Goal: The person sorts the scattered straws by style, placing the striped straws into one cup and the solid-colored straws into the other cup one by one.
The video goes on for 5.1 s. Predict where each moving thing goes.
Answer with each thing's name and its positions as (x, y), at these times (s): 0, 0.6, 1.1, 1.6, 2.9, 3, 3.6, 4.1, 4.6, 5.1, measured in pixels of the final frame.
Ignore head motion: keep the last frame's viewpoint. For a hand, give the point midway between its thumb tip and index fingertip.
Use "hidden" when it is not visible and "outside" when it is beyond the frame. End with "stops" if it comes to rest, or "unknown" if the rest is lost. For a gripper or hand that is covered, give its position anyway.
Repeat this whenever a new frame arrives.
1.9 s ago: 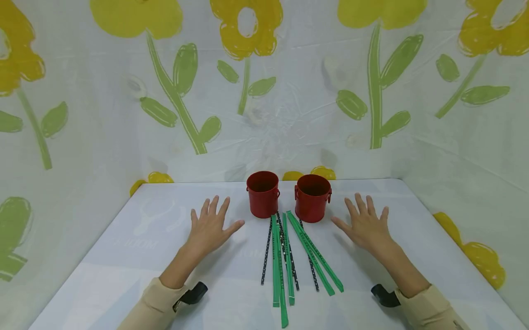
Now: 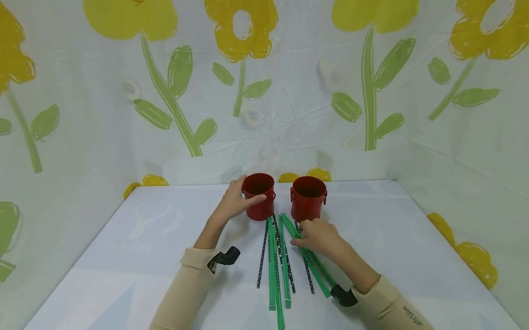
green wrapped straw: (312, 254) (310, 252) (309, 251) (309, 250) (304, 233) (303, 231) (297, 217) (285, 193) (278, 171) (271, 149)
right hand: (295, 242) (296, 243) (298, 243) (296, 240) (295, 224) (295, 221) (292, 209) (283, 188) (276, 167) (270, 147)

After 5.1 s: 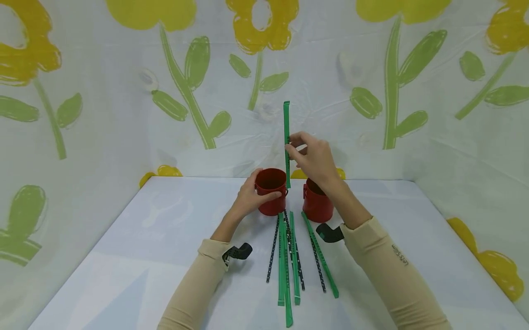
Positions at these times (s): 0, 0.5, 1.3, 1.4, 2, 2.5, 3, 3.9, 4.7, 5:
green wrapped straw: (287, 145) (283, 143) (275, 169) (275, 169) (268, 173) stops
right hand: (286, 143) (282, 140) (274, 165) (274, 165) (274, 164) (278, 164) (284, 169) (292, 185) (300, 200) (299, 205)

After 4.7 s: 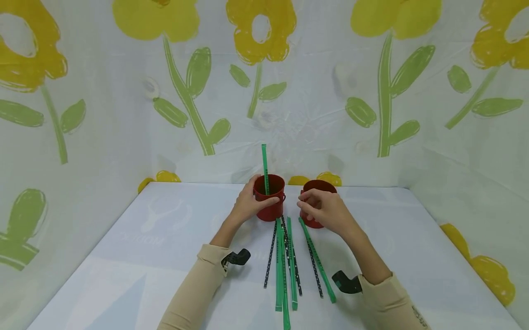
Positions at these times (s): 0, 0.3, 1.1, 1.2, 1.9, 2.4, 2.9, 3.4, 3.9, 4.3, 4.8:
right hand: (297, 205) (296, 210) (298, 223) (299, 223) (301, 233) (302, 235) (304, 238) (303, 238) (301, 239) stops

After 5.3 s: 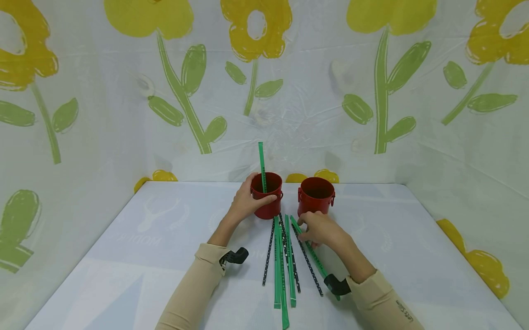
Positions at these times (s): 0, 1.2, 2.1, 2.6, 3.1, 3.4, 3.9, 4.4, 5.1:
green wrapped straw: (314, 256) (307, 246) (296, 213) (290, 182) (286, 158) (284, 151) (275, 165) (272, 175) (269, 177)
right hand: (296, 235) (292, 221) (291, 192) (286, 165) (286, 144) (284, 140) (275, 150) (272, 158) (274, 168)

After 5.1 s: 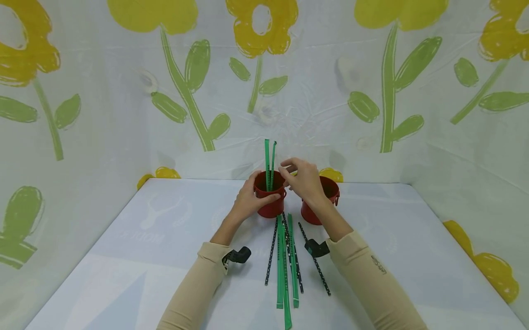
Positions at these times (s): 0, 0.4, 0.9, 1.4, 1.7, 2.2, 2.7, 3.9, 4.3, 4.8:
right hand: (278, 167) (280, 176) (284, 186) (290, 195) (291, 203) (291, 210) (289, 219) (287, 230) stops

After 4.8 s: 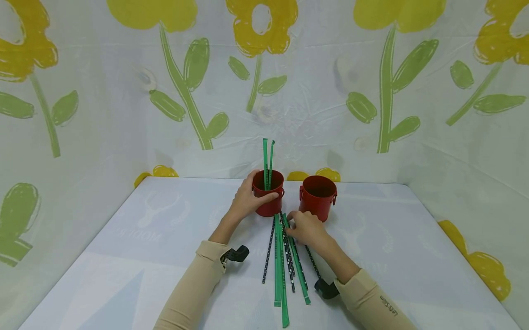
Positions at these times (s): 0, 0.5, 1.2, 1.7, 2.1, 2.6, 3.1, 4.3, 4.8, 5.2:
green wrapped straw: (296, 258) (296, 259) (298, 259) (303, 253) (304, 249) (303, 240) (300, 231) (297, 209) (295, 190) (295, 174)
right hand: (285, 229) (283, 231) (286, 233) (289, 228) (291, 223) (291, 214) (292, 205) (297, 187) (299, 167) (301, 151)

